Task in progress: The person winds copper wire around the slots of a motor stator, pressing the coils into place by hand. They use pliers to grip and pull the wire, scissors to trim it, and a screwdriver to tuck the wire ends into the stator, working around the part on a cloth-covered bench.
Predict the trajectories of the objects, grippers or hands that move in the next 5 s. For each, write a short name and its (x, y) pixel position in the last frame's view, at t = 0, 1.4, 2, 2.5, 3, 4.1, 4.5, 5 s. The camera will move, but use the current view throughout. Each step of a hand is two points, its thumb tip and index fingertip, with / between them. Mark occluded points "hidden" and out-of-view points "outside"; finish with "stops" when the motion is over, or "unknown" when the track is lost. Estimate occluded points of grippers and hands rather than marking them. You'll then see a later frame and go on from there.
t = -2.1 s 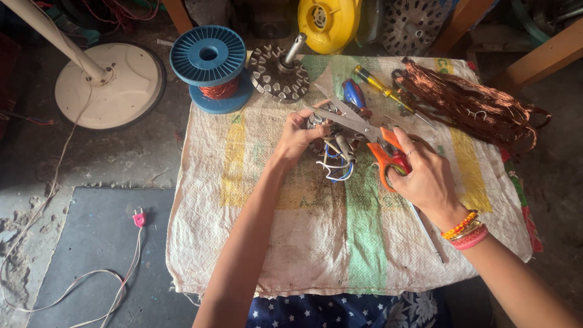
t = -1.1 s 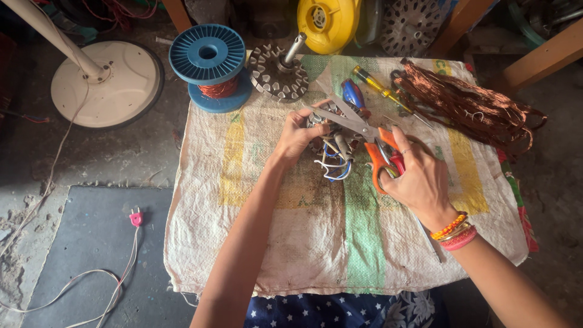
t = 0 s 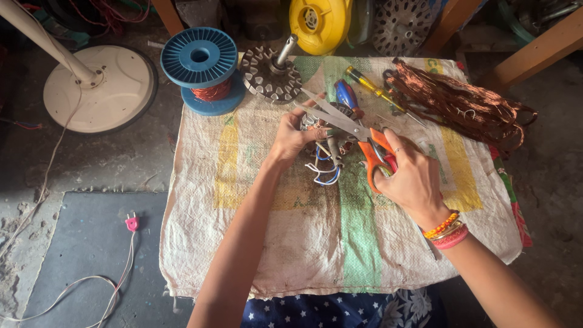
orange-handled scissors: (363, 135) (364, 137) (362, 137) (361, 133) (378, 130) (420, 144) (417, 140) (422, 136)
left hand: (329, 134)/(323, 99) (327, 135)/(325, 109) (328, 135)/(326, 109) (329, 137)/(329, 111) (333, 138)/(332, 112) (327, 134)/(326, 107) (327, 135)/(327, 109) (331, 139)/(333, 111)
right hand: (375, 164)/(387, 128) (378, 165)/(390, 133) (364, 162)/(386, 135) (360, 164)/(386, 126) (385, 150)/(397, 127) (451, 173)/(453, 144) (449, 163)/(449, 133) (453, 161)/(450, 132)

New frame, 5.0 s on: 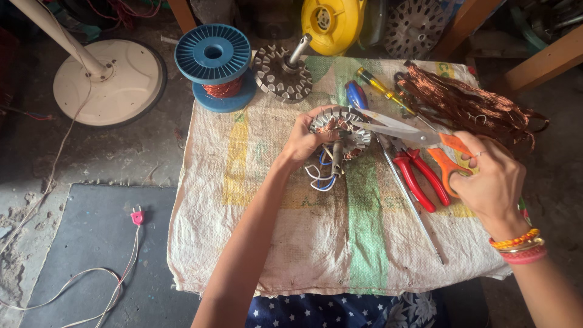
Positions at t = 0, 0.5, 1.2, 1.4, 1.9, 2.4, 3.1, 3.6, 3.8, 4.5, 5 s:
orange-handled scissors: (429, 139) (436, 139) (421, 145) (409, 152) (419, 147) (401, 154) (374, 145) (368, 143) stops
right hand: (460, 166)/(458, 137) (476, 167)/(464, 128) (446, 172)/(448, 136) (428, 179)/(434, 147) (450, 174)/(442, 137) (420, 178)/(421, 147) (373, 173)/(398, 144) (365, 167)/(392, 140) (361, 170)/(390, 144) (350, 173)/(385, 142) (353, 170)/(388, 139)

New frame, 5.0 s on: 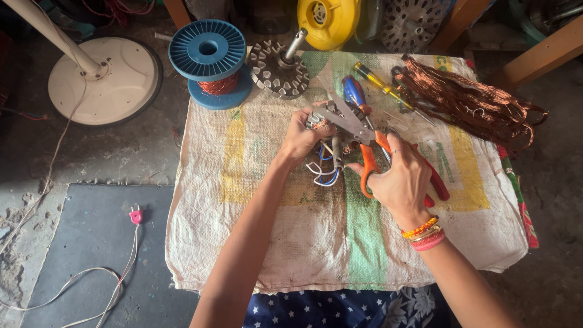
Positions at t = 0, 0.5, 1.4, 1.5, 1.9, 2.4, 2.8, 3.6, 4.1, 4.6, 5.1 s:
orange-handled scissors: (364, 136) (362, 136) (434, 141) (434, 144) (449, 149) stops
red-handled pliers: (415, 159) (415, 159) (415, 159) (415, 159) (415, 159) (415, 159) (415, 159) (415, 159) (406, 160) (420, 154) (380, 129)
left hand: (335, 133)/(335, 108) (336, 133)/(337, 111) (340, 136)/(340, 106) (339, 136)/(340, 106) (340, 136)/(341, 106) (334, 126)/(331, 103) (328, 120)/(320, 95) (324, 121)/(323, 105) (326, 120)/(322, 112) (318, 112)/(310, 95) (323, 121)/(311, 97)
right hand: (352, 166)/(386, 135) (354, 163)/(386, 143) (428, 173)/(457, 147) (433, 177)/(457, 149) (465, 178)/(488, 147) (353, 123)/(352, 105) (339, 108)/(338, 98) (341, 115)/(335, 97) (397, 182)/(428, 155) (417, 165)/(418, 159) (395, 152)/(375, 152)

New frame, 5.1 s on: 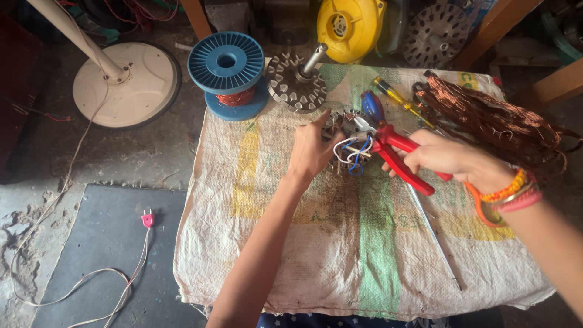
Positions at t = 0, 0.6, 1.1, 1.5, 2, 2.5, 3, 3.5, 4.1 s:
motor stator with blue and white leads: (346, 136) (348, 136) (347, 135) (349, 133) (351, 137) (357, 138) stops
red-handled pliers: (397, 146) (394, 140) (400, 144) (409, 136) (420, 134) (431, 133) (425, 129) (421, 124) (417, 148)
left hand: (338, 133)/(326, 108) (341, 136)/(330, 107) (338, 135)/(330, 109) (346, 135)/(336, 107) (345, 136)/(345, 107) (346, 141)/(354, 109) (352, 142)/(355, 109) stops
right hand: (412, 168)/(390, 167) (406, 155)/(395, 159) (410, 157)/(394, 157) (427, 152)/(426, 150) (440, 144)/(437, 142) (457, 142)/(460, 139) (447, 140)/(448, 134) (445, 132)/(449, 131) (430, 168)/(423, 160)

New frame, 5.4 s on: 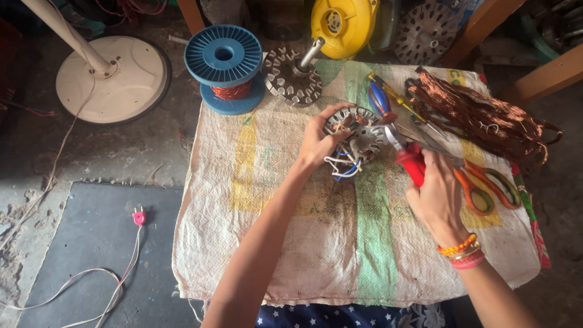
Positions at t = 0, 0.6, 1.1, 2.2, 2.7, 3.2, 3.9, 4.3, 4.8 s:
motor stator with blue and white leads: (353, 133) (350, 131) (350, 130) (351, 134) (355, 135) (358, 128) (351, 121) (366, 137) (350, 135)
red-handled pliers: (411, 161) (388, 184) (407, 191) (438, 178) stops
left hand: (347, 133)/(350, 103) (342, 131)/(343, 103) (341, 131)/(339, 104) (342, 148)/(350, 109) (333, 144)/(348, 119) (331, 128)/(329, 94) (362, 147)/(335, 108) (344, 155)/(361, 123) (326, 146)/(353, 123)
right hand: (416, 178)/(423, 148) (390, 209)/(379, 200) (413, 219)/(413, 207) (365, 145)/(376, 125) (374, 143)/(377, 130) (362, 142)/(375, 133) (383, 147)/(378, 128) (376, 157)/(385, 120) (360, 152)/(370, 126)

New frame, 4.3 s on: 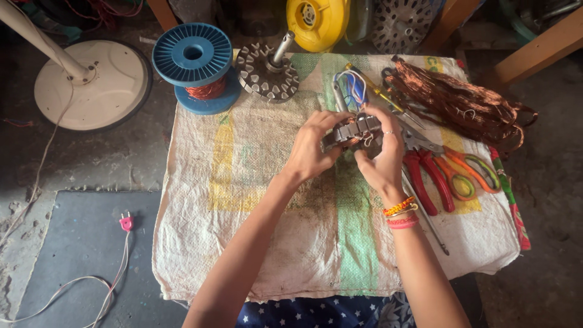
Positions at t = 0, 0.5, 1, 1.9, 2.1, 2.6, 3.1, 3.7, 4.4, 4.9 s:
motor stator with blue and white leads: (351, 129) (335, 128) (334, 126) (332, 123) (332, 123) (332, 122) (332, 123) (330, 123) (335, 129) (334, 129)
yellow-handled screwdriver: (376, 90) (376, 90) (376, 90) (451, 101) (416, 128) (395, 170) (506, 129) (389, 199) (395, 188) (371, 191)
left hand: (330, 149)/(344, 115) (312, 141)/(337, 116) (309, 143)/(335, 118) (310, 140)/(331, 115) (310, 141)/(331, 116) (309, 140)/(331, 115) (309, 139)/(334, 119) (311, 139)/(329, 117) (323, 149)/(342, 124) (323, 148)/(339, 126)
right hand: (362, 149)/(367, 112) (347, 145)/(354, 118) (451, 170)/(451, 156) (526, 78)/(526, 79) (475, 104)/(472, 111) (436, 191)/(432, 179) (441, 129)/(437, 126) (357, 156)/(358, 149) (357, 149)/(358, 145) (347, 153)/(345, 146)

